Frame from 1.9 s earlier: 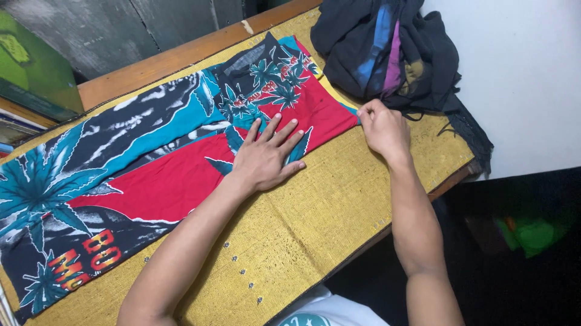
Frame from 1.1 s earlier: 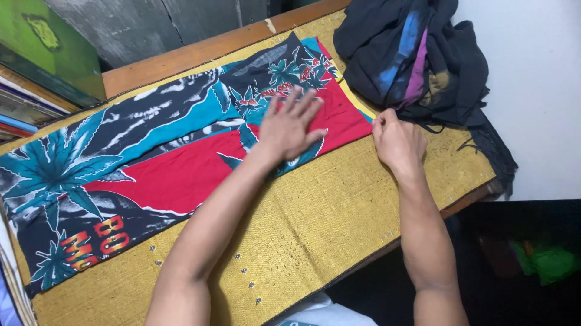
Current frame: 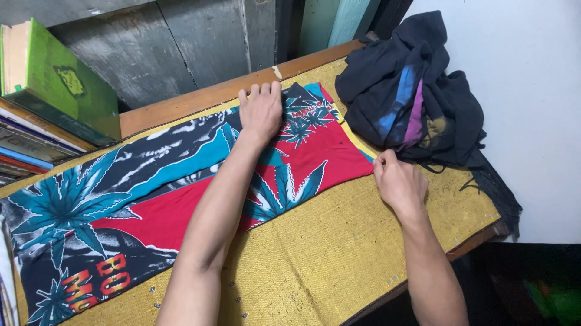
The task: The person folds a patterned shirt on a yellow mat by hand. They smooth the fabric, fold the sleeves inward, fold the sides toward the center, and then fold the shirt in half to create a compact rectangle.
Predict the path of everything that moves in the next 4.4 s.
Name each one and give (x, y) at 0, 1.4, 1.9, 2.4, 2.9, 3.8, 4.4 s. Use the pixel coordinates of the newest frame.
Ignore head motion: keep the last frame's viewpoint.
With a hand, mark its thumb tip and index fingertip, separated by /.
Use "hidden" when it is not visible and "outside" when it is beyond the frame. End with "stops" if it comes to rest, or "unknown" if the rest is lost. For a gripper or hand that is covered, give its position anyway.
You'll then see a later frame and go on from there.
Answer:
red, teal and black leaf-patterned shirt: (186, 188) (188, 199) (185, 201) (202, 193) (200, 177) (194, 182) (196, 181)
left hand: (272, 100)/(275, 91) (270, 200)/(259, 165) (262, 238)/(258, 199) (277, 125)/(278, 118) (295, 77)/(291, 75) (255, 87)/(245, 87) (221, 101)/(224, 95)
right hand: (378, 165)/(381, 168) (377, 170)/(381, 171) (301, 212)/(305, 174) (311, 144)/(308, 127) (304, 126)/(298, 114) (286, 136)/(290, 110) (281, 140)/(290, 113)

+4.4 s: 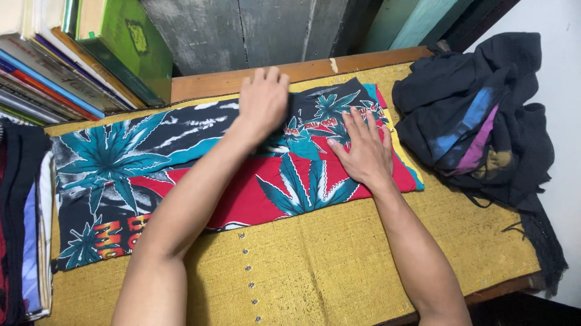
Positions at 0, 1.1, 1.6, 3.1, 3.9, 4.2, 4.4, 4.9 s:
red, teal and black leaf-patterned shirt: (238, 163) (234, 168) (234, 172) (219, 175) (223, 179) (224, 176) (204, 189) (204, 188)
left hand: (279, 89)/(282, 83) (350, 182)/(352, 149) (295, 192)/(292, 159) (293, 196)/(291, 161) (289, 261)/(295, 212) (163, 265)/(151, 219) (96, 267)/(77, 224) (132, 242)/(120, 208)
right hand: (331, 141)/(345, 115) (373, 135)/(370, 118) (338, 142)/(342, 120) (309, 148)/(318, 116) (349, 218)/(363, 180) (347, 214)/(366, 175) (321, 210)/(335, 175) (197, 232)/(200, 195)

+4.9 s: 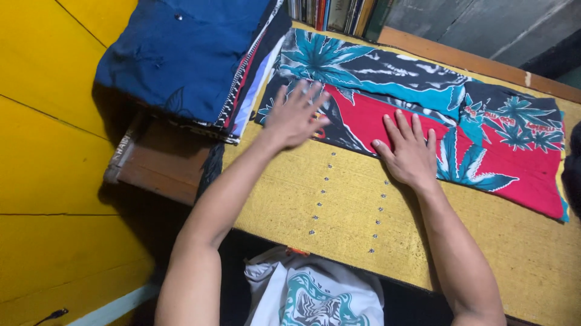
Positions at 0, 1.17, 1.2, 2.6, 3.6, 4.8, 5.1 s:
left hand: (328, 121)/(326, 96) (253, 106)/(254, 104) (253, 104)/(254, 102) (343, 125)/(337, 96) (303, 107)/(301, 84) (399, 100)/(395, 98) (402, 97)/(400, 93)
right hand: (374, 141)/(385, 118) (368, 141)/(380, 119) (368, 141)/(380, 119) (384, 136)/(389, 116) (368, 143)/(380, 119) (474, 121)/(474, 119) (474, 118)/(475, 113)

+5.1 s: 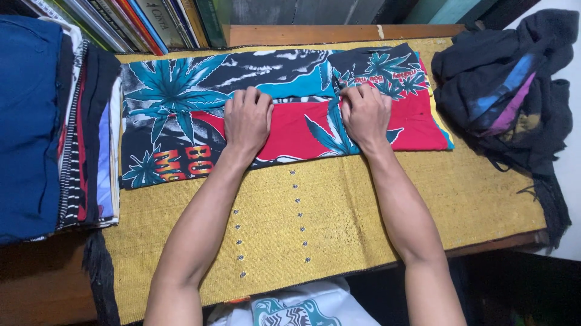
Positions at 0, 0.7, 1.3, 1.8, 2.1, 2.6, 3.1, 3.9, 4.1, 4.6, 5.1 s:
red, teal and black leaf-patterned shirt: (281, 105) (286, 122) (286, 127) (281, 118) (283, 125) (276, 122) (286, 122) (279, 121) (278, 122) (287, 120) (278, 114)
left hand: (272, 105)/(268, 101) (299, 161)/(287, 130) (392, 187)/(393, 156) (348, 198)/(341, 156) (261, 210)/(247, 168) (381, 173)/(388, 152) (337, 201)/(330, 160) (335, 175)/(342, 155) (369, 176)/(379, 156) (200, 167)/(189, 138) (159, 130)/(153, 114)
right hand: (345, 99)/(343, 94) (357, 185)/(370, 151) (423, 165)/(421, 143) (420, 167)/(418, 139) (418, 166)/(419, 139) (423, 168)/(417, 143) (424, 166)/(416, 141) (418, 166)/(412, 140) (418, 169)/(411, 142) (417, 163)/(410, 137) (222, 162)/(211, 136)

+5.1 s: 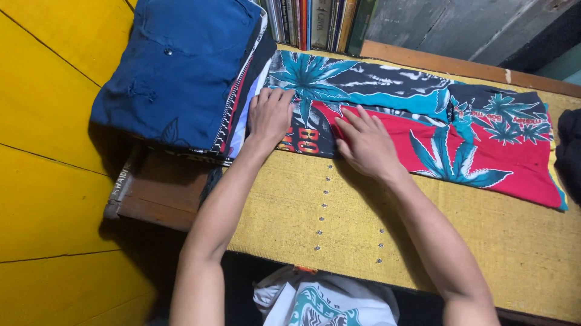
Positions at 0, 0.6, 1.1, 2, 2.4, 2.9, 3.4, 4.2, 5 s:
left hand: (292, 105)/(294, 91) (307, 102)/(307, 96) (311, 98)/(311, 89) (436, 158)/(437, 132) (323, 136)/(315, 111) (296, 125)/(295, 106) (310, 132)/(296, 105) (390, 171)/(389, 141) (514, 223)/(525, 193)
right hand: (338, 144)/(336, 120) (358, 146)/(367, 121) (445, 135)/(452, 117) (450, 157)/(459, 138) (440, 156)/(452, 133) (310, 142)/(312, 118) (401, 169)/(412, 142) (436, 193)/(446, 167) (537, 200)/(539, 178)

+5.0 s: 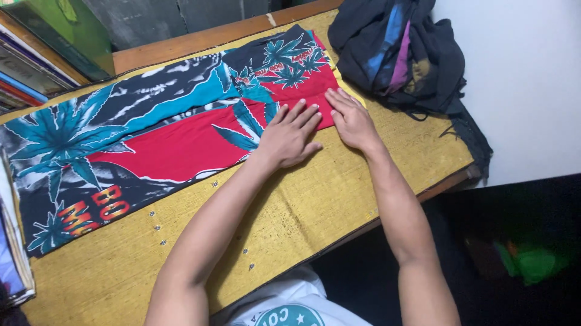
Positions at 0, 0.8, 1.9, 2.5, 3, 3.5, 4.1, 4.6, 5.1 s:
red, teal and black leaf-patterned shirt: (186, 121) (191, 117) (190, 120) (194, 119) (176, 122) (183, 117) (188, 119) (184, 122) (196, 114)
left hand: (322, 146)/(318, 115) (103, 199)/(71, 173) (205, 176)/(189, 145) (141, 179)/(118, 161) (313, 152)/(305, 119) (170, 185)/(152, 154) (190, 150)/(177, 123) (283, 153)/(272, 121) (118, 190)/(83, 162)
right hand: (333, 113)/(325, 94) (318, 108)/(318, 90) (315, 113)/(320, 91) (316, 113)/(324, 89) (325, 112)/(322, 94) (318, 111)/(315, 92) (324, 109)/(323, 90) (318, 112)/(317, 92) (321, 107)/(321, 87)

